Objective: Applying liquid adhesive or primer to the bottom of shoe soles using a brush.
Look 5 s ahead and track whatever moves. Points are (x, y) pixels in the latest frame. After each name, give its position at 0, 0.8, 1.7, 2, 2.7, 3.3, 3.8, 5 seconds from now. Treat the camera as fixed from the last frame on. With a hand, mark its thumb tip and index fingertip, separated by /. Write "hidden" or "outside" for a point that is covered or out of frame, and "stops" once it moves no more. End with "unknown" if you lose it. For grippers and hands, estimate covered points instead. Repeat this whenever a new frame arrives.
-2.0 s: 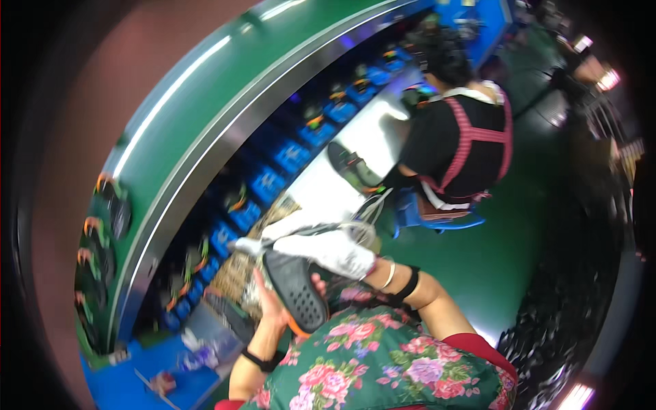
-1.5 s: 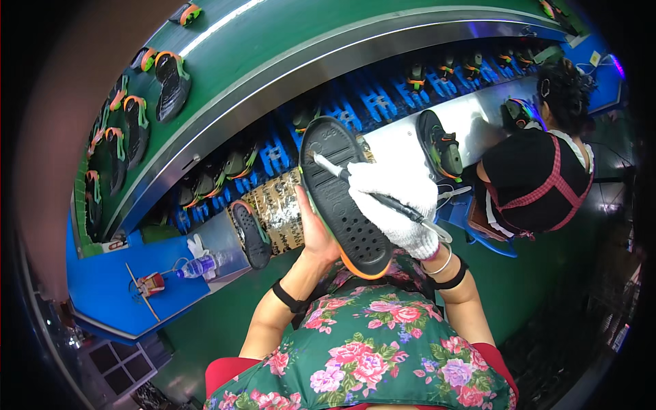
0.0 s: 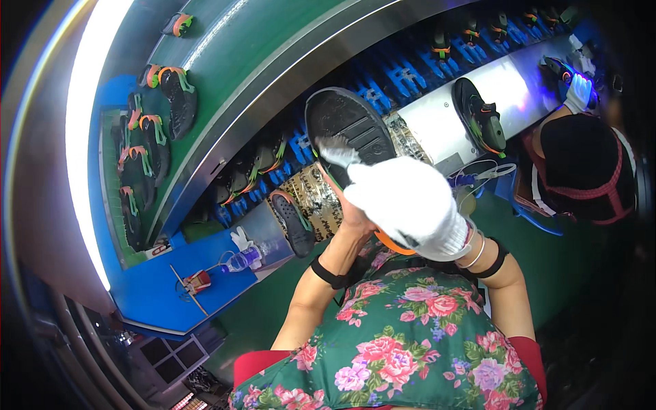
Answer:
black shoe sole with orange and green trim: (357, 159) (331, 153) (317, 147) (316, 146) (318, 139) (327, 131) (337, 128) (399, 149)
glue brush with feed tube: (357, 166) (355, 206) (371, 206) (377, 209) (390, 206) (389, 212) (404, 202) (399, 211)
left hand: (321, 174)/(370, 156) (293, 168)/(370, 155) (260, 168)/(338, 124) (259, 168)/(344, 133) (258, 162)/(353, 136) (261, 155)/(351, 119) (269, 150)/(362, 114) (348, 126)/(406, 135)
right hand: (376, 209)/(357, 190) (377, 220)/(363, 210) (390, 231)/(378, 222) (396, 231)/(388, 220) (408, 226)/(402, 213) (406, 229)/(403, 221) (419, 222)/(419, 213) (417, 242)/(404, 234)

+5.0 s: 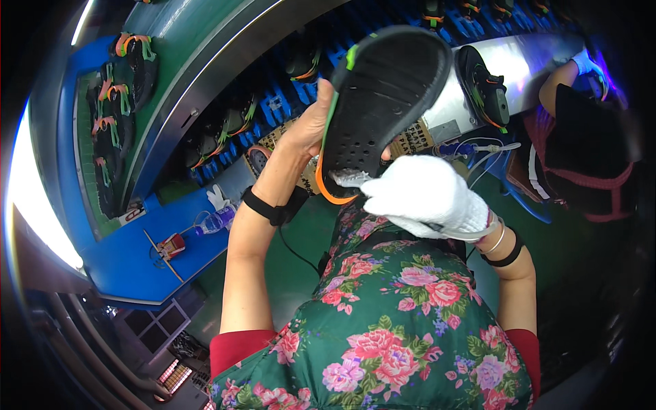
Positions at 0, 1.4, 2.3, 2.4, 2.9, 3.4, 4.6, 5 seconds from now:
black shoe sole with orange and green trim: (377, 111) (375, 97) (393, 100) (392, 97) (369, 61) (358, 50) (401, 59) (447, 74)
glue brush with feed tube: (369, 183) (415, 107) (422, 95) (425, 94) (384, 140) (402, 128) (419, 144) (421, 151)
left hand: (314, 80)/(388, 95) (318, 114)/(385, 93) (351, 100)/(420, 94) (344, 97)/(421, 88) (318, 87)/(405, 59) (310, 66)/(400, 37) (334, 56)/(422, 62) (359, 62)/(418, 72)
right hand: (388, 221)/(371, 212) (429, 141)/(426, 122) (434, 155)/(428, 125) (430, 151)/(423, 123) (408, 168)/(405, 145) (413, 171)/(411, 155) (430, 173)/(431, 162) (436, 193)/(427, 178)

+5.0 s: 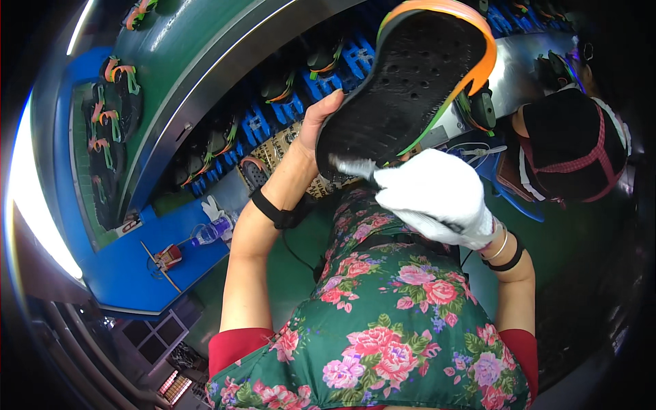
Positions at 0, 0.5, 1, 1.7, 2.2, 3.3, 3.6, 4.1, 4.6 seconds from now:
black shoe sole with orange and green trim: (405, 90) (372, 74) (378, 109) (296, 73) (179, 51) (187, 36) stops
glue brush with feed tube: (375, 174) (372, 175) (440, 80) (427, 164) (409, 157) (446, 117) (436, 114) (425, 102) (382, 95)
black shoe sole with orange and green trim: hidden hidden hidden hidden hidden hidden hidden outside (342, 158)
left hand: (317, 85)/(380, 88) (315, 71)/(387, 73) (341, 97)/(393, 101) (230, 101)/(320, 57) (155, 75)/(184, 29) unknown
right hand: (394, 214)/(378, 202) (384, 196)/(380, 182) (437, 96)/(432, 79) (444, 170)/(439, 152) (420, 159)/(414, 145) (444, 120)/(443, 115) (435, 116)/(432, 109) (426, 107)/(423, 98) (411, 111)/(393, 96)

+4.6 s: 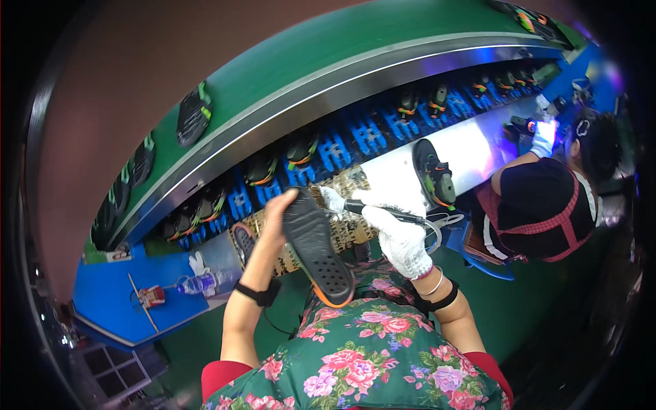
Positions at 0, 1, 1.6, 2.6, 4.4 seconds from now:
glue brush with feed tube: (355, 207) (337, 167) (319, 206) (330, 219) (351, 238)
black shoe sole with orange and green trim: (317, 249) (330, 214) (326, 196) (317, 182) (316, 174)
left hand: (288, 193)/(298, 194) (283, 208)/(329, 186) (286, 213)/(335, 196) (279, 190)/(344, 193) (255, 180)/(334, 176)
right hand: (377, 220)/(363, 210) (345, 219)/(335, 202) (343, 236)/(329, 216) (344, 242)/(334, 229) (365, 257)/(363, 247)

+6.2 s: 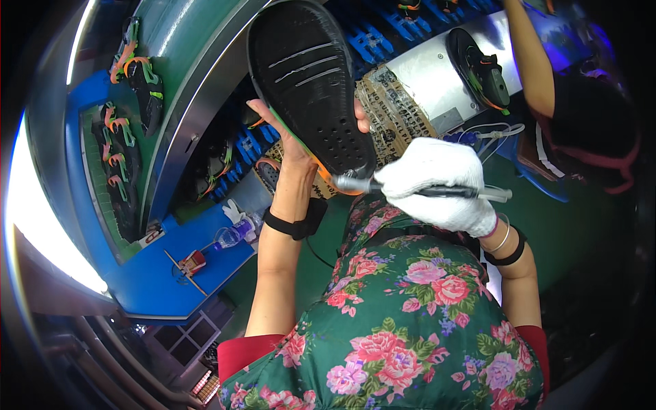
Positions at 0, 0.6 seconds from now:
glue brush with feed tube: (377, 187) (365, 214)
black shoe sole with orange and green trim: (311, 94) (373, 121)
left hand: (241, 109)/(344, 74) (306, 88)/(384, 98)
right hand: (393, 199)/(389, 190) (394, 232)/(371, 227)

